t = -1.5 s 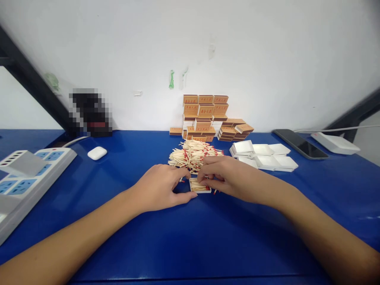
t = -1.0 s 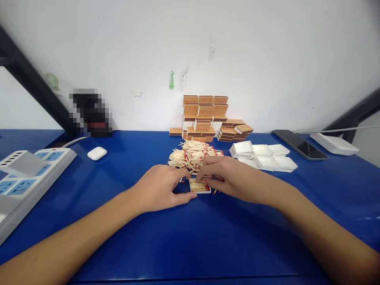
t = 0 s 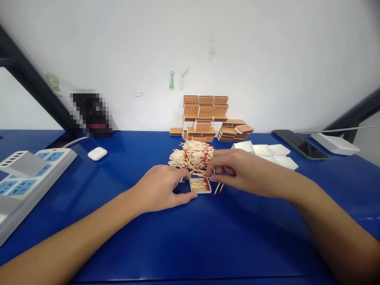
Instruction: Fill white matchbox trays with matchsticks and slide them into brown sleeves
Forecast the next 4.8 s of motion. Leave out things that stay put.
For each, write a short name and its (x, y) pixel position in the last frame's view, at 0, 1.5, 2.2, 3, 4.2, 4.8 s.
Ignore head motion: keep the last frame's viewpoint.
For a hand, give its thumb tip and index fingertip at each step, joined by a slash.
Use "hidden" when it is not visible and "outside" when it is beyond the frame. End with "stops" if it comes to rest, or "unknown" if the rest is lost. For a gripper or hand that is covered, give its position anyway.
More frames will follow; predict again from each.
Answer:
brown matchbox sleeve: (244, 128) (244, 128) (244, 128) (243, 127) (197, 165) (185, 152)
left hand: (195, 194)/(188, 185) (194, 192)/(187, 182) (194, 192)/(188, 182) (196, 190)/(190, 178) (191, 172)/(195, 160) (182, 159)/(182, 145)
right hand: (215, 179)/(213, 182) (226, 194)/(237, 196) (221, 184)/(224, 185) (242, 128)/(250, 128) (196, 171)/(208, 171) (202, 183)/(207, 181)

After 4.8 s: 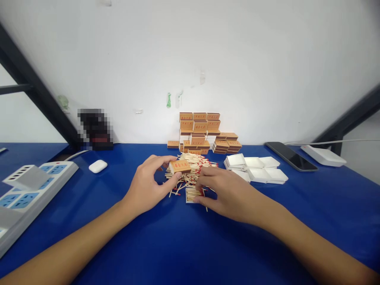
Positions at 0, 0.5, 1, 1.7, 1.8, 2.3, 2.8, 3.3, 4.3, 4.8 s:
white matchbox tray: (194, 195) (195, 194) (194, 194) (206, 170) (203, 170) (204, 171) (201, 166) (200, 163) (199, 164) hidden
right hand: (197, 196)/(202, 194) (199, 203)/(202, 195) (200, 202)/(200, 192) (212, 178)/(211, 168) (211, 178)/(210, 167) (209, 178)/(206, 167) (204, 174)/(203, 162) (201, 171)/(202, 159) (197, 171)/(197, 160) (189, 185)/(192, 151)

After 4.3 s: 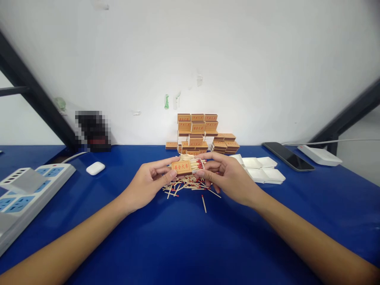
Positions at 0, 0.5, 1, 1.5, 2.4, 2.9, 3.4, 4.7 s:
brown matchbox sleeve: (182, 167) (182, 166) (183, 165) (186, 166) (181, 166) (154, 147) (158, 144) (160, 144)
left hand: (179, 172)/(180, 158) (179, 170)/(179, 155) (180, 171)/(180, 154) (183, 174)/(181, 154) (182, 175)/(180, 157) (154, 151)/(152, 145) (160, 147)/(155, 140) (155, 153)/(157, 153)
right hand: (194, 172)/(194, 161) (186, 187)/(190, 152) (184, 198)/(194, 155) (189, 183)/(194, 147) (182, 193)/(188, 150) (208, 163)/(200, 154) (213, 157)/(206, 156) (237, 161)/(234, 153)

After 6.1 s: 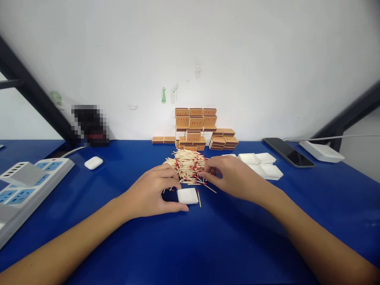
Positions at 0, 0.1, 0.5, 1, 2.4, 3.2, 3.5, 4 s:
small bunch of matchsticks: hidden hidden hidden (190, 153) (187, 182) (184, 191) stops
left hand: (189, 211)/(184, 193) (188, 211)/(183, 194) (186, 208)/(180, 194) (184, 207)/(177, 193) (185, 204)/(175, 193) (187, 204)/(183, 190) stops
right hand: (203, 173)/(209, 178) (204, 173)/(208, 174) (190, 168)/(186, 166) (192, 156)/(192, 153) (189, 189)/(202, 190) (190, 192)/(185, 194) (193, 188)/(191, 193) (190, 190)/(193, 196)

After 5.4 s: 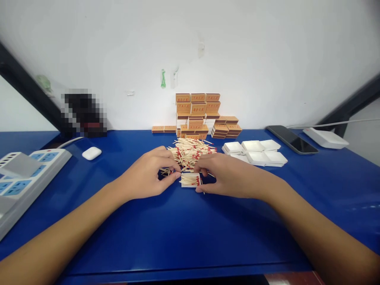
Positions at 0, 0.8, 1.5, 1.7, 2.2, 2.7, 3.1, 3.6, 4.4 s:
left hand: (180, 175)/(181, 176) (182, 179)/(183, 181) (182, 178)/(185, 181) (180, 179)/(184, 183) (181, 181)/(183, 184) (186, 182)/(188, 187) (187, 189)/(187, 177) (186, 187)/(184, 178) (186, 193)/(187, 182)
right hand: (198, 191)/(201, 180) (198, 192)/(204, 182) (198, 191)/(203, 182) (198, 191)/(203, 182) (198, 191)/(204, 182) (198, 192)/(203, 180) (207, 188)/(204, 190) (203, 179)/(207, 182) (214, 175)/(220, 174)

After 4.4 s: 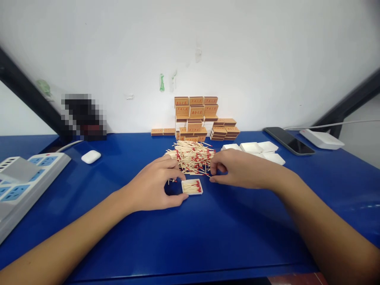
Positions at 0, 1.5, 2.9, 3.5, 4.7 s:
small bunch of matchsticks: hidden hidden hidden (184, 145) (197, 147)
left hand: (186, 194)/(187, 183) (189, 186)/(189, 178) (171, 159)/(168, 163) (169, 159)/(168, 163) (190, 197)/(192, 178)
right hand: (214, 176)/(220, 175) (203, 181)/(219, 189) (191, 144)/(191, 144) (193, 145)/(194, 147) (197, 152)/(203, 156)

